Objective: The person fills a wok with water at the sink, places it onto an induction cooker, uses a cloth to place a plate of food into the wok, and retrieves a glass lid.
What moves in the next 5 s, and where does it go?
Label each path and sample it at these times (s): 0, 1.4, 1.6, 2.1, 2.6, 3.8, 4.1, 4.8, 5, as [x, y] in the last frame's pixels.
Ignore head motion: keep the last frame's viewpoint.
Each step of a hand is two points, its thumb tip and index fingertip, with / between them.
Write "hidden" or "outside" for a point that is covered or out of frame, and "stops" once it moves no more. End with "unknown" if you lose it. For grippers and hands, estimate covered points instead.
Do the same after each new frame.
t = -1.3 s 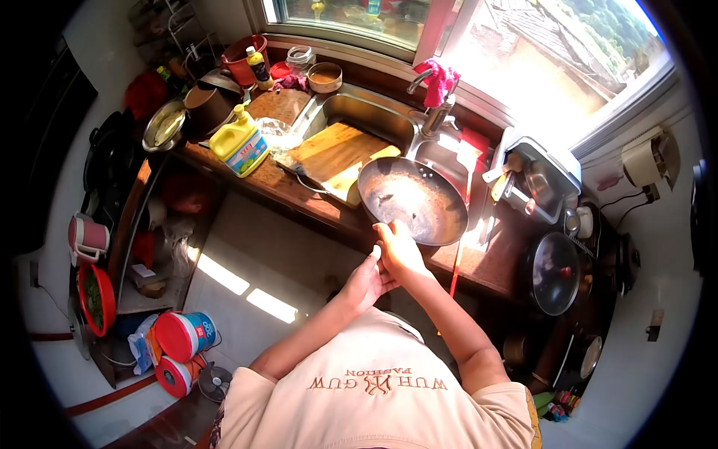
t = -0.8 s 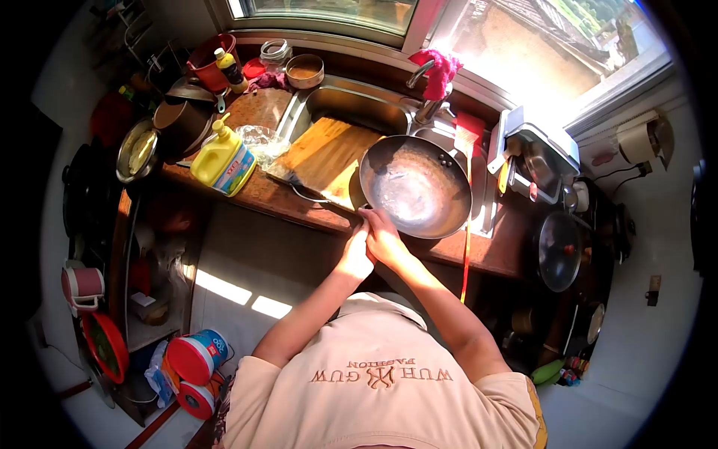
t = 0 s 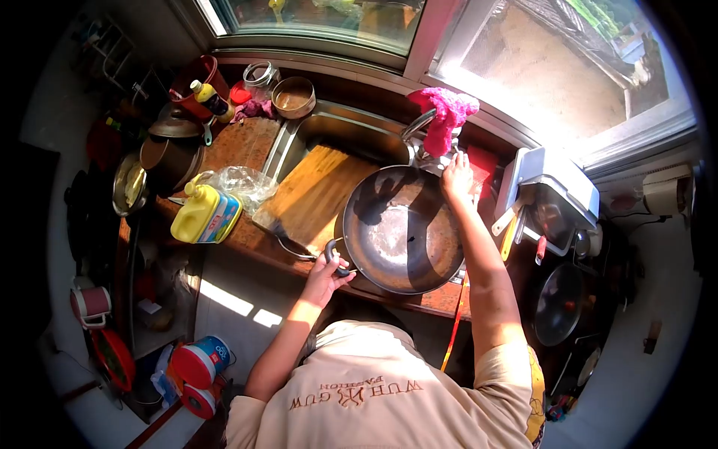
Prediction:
dark metal wok: [404, 230] [400, 231] [402, 233] [407, 237] [408, 232] [419, 229] stops
pink cloth: [444, 116] [444, 116] [444, 116] [444, 116] [444, 116] [444, 116] [449, 117] [539, 232] [549, 335]
chrome gooseneck faucet: [427, 132] [446, 131] stops
left hand: [336, 257]/[338, 258] [335, 254]/[337, 255] [334, 256]/[335, 257] [337, 256]/[340, 255] [335, 247]/[341, 247] [458, 254]/[454, 239] [490, 182]/[453, 149] [556, 287]/[555, 280] [553, 373]/[558, 365]
right hand: [450, 162]/[456, 155] [431, 193]/[449, 177] [405, 286]/[409, 277] [358, 374]/[358, 377] [375, 392]/[378, 388] [421, 406]/[422, 402] [429, 398]/[430, 394] [439, 400]/[439, 397] [466, 409]/[466, 405]

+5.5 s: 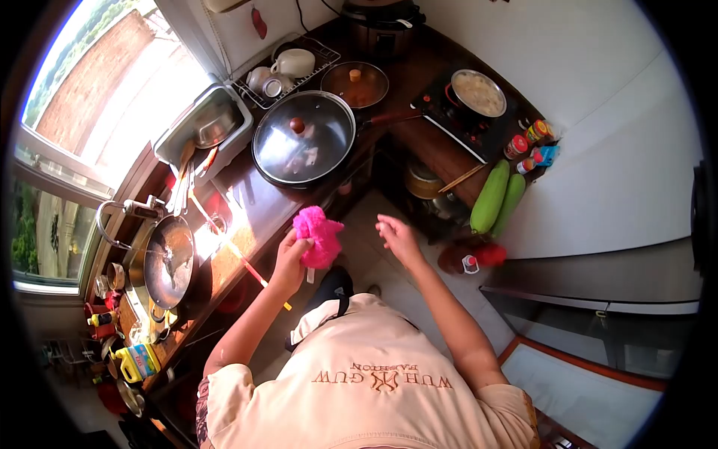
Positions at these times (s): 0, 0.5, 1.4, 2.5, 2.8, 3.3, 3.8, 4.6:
pink cloth: [317, 236] [362, 169] [400, 126] [450, 126] [454, 132] [479, 117] stops
left hand: [310, 240]/[316, 225] [359, 173]/[365, 168] [401, 119]/[405, 119] [431, 135]/[435, 132] [427, 126]/[425, 124] [445, 107]/[452, 102] [459, 95]/[456, 92] [456, 89]/[456, 92]
right hand: [379, 226]/[378, 220] [384, 108]/[392, 118] [474, 149]/[481, 134] [470, 119]/[470, 120] [488, 129]/[484, 129] [514, 126]/[513, 130] [512, 115]/[508, 116] [503, 111]/[502, 116]

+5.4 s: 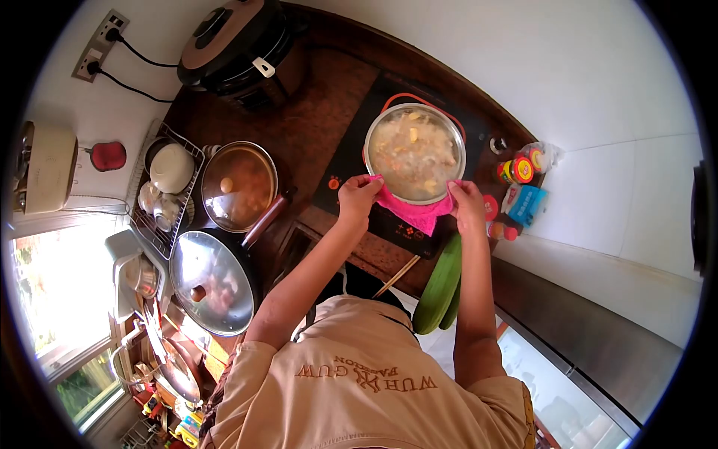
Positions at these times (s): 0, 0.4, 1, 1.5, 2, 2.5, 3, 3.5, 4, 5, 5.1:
pink cloth: [415, 212] [413, 215] [405, 236] [391, 255] [371, 280] [349, 322] [331, 371] [302, 404] [258, 407] [230, 373] [229, 372]
round metal plate of food: [414, 153] [413, 156] [402, 179] [388, 197] [370, 223] [349, 267] [317, 322] [280, 366] [239, 377] [217, 345] [217, 344]
left hand: [379, 179]/[378, 179] [376, 180]/[373, 179] [367, 208]/[363, 208] [354, 228]/[347, 228] [336, 256]/[329, 254] [315, 299]/[308, 296] [299, 359]/[292, 358] [283, 398]/[279, 397] [247, 404]/[245, 405] [224, 371]/[223, 373] [223, 370]/[222, 372]
right hand: [451, 183]/[454, 183] [447, 188]/[453, 187] [439, 210]/[444, 208] [426, 226]/[431, 223] [411, 251]/[416, 248] [391, 295]/[396, 293] [363, 338]/[367, 334] [312, 373]/[313, 371] [258, 379]/[257, 377] [229, 347]/[228, 343] [229, 346]/[228, 343]

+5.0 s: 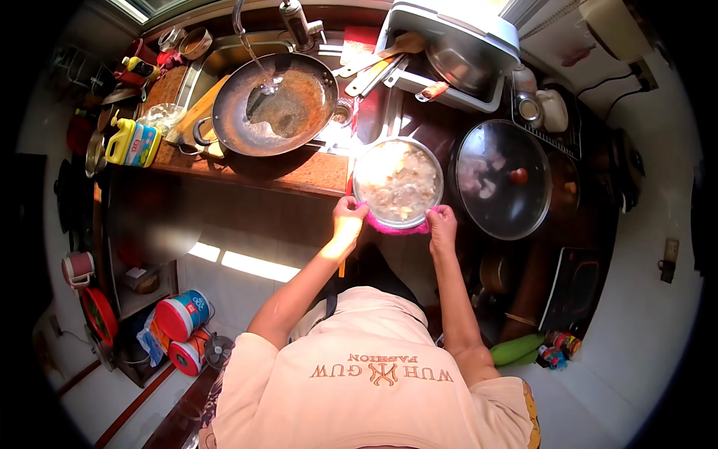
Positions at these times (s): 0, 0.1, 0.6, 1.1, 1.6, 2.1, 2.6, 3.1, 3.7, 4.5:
dark metal wok: [275, 104] [275, 104] [275, 104] [275, 104] [275, 104] [275, 104] [305, 90] [299, 84] [245, 86] [249, 95]
pink cloth: [397, 228] [398, 226] [396, 225] [396, 229] [325, 243] [287, 193] [299, 174] [303, 177] [289, 169] [306, 176]
left hand: [366, 205]/[359, 204] [366, 203]/[359, 201] [367, 200]/[359, 198] [366, 203]/[360, 200] [330, 228]/[328, 223] [263, 180]/[265, 173] [285, 100]/[285, 104] [277, 102]/[275, 98] [201, 123]/[200, 122] [198, 140]/[196, 136]
right hand: [427, 212]/[434, 210] [428, 211]/[434, 209] [428, 208]/[433, 208] [434, 217]/[435, 218] [332, 245]/[347, 234] [303, 199]/[307, 182] [306, 175]/[309, 162] [303, 166]/[316, 156] [258, 145]/[257, 151] [300, 194]/[317, 179]

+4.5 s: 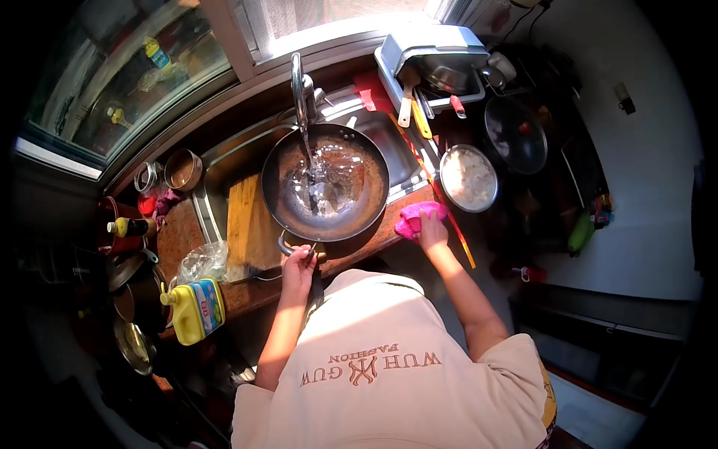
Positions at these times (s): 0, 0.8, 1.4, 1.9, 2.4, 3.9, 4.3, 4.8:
pink cloth: [418, 218] [420, 209] stops
right hand: [416, 235]/[423, 215] [406, 227]/[416, 221] [414, 216]/[415, 215] [413, 215]/[413, 215] [411, 219]/[413, 218] [369, 186]/[370, 184] [337, 115]/[342, 115] [322, 92]/[327, 104]

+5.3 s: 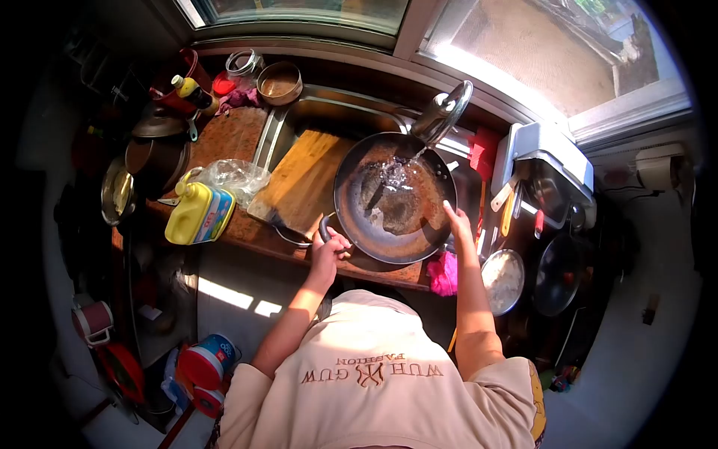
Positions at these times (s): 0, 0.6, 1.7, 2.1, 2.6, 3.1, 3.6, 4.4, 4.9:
dark metal wok: [395, 199] [392, 219] [490, 385] [522, 391] [564, 370] [589, 344] [595, 336] stops
left hand: [340, 245]/[333, 234] [319, 251]/[314, 236] [444, 409]/[449, 398] [508, 393]/[516, 381] [562, 366]/[567, 356] [589, 340]/[592, 334] [598, 331]/[601, 325] [578, 337]/[578, 333] [565, 340]/[565, 336]
right hand: [446, 203]/[453, 209] [434, 258]/[430, 255] [489, 418]/[484, 412] [506, 425]/[504, 420] [550, 403]/[547, 399] [579, 374]/[577, 370] [586, 364]/[583, 361] [565, 367]/[571, 360] [569, 359]/[573, 354]

